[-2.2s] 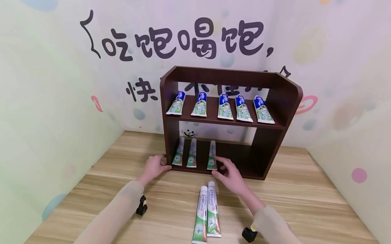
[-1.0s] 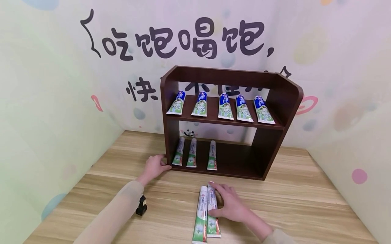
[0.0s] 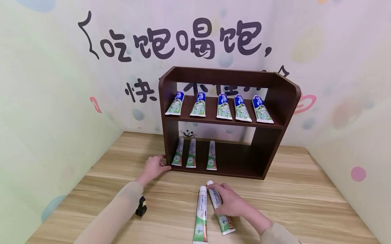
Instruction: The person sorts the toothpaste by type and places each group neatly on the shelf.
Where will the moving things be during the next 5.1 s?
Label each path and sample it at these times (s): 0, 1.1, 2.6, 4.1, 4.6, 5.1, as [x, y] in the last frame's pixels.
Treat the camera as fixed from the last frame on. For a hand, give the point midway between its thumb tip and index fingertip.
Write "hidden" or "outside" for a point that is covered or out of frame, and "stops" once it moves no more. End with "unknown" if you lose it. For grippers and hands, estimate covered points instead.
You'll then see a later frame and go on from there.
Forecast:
green and white toothpaste tube: [220, 209] [220, 207] [223, 206] [229, 167] [232, 158] [233, 147]
right hand: [211, 200] [213, 199] [212, 198] [229, 163] [232, 156] [234, 150]

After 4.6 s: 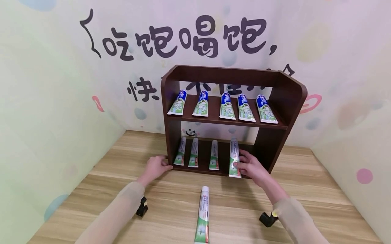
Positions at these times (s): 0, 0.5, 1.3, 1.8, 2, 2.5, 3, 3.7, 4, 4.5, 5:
green and white toothpaste tube: [235, 159] [236, 147] [239, 151] [238, 154] [238, 155] [237, 157] [234, 155] [231, 156] stops

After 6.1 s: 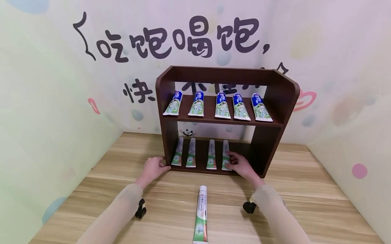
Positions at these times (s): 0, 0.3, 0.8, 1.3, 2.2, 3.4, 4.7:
green and white toothpaste tube: [202, 215] [202, 215] [202, 215] [202, 215] [202, 215] [207, 205] [206, 203]
right hand: [226, 158] [225, 159] [226, 158] [222, 160] [205, 189] [202, 190] [198, 195]

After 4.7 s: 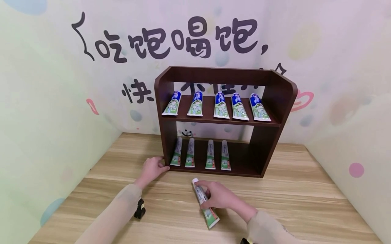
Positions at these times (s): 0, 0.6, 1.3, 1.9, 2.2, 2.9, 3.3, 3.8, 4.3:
green and white toothpaste tube: [205, 203] [209, 193] [220, 174] [229, 162] [234, 158] [243, 149] [244, 150] [244, 150] [242, 154]
right hand: [197, 195] [202, 184] [217, 170] [227, 158] [234, 152] [244, 148] [244, 149] [244, 150] [242, 155]

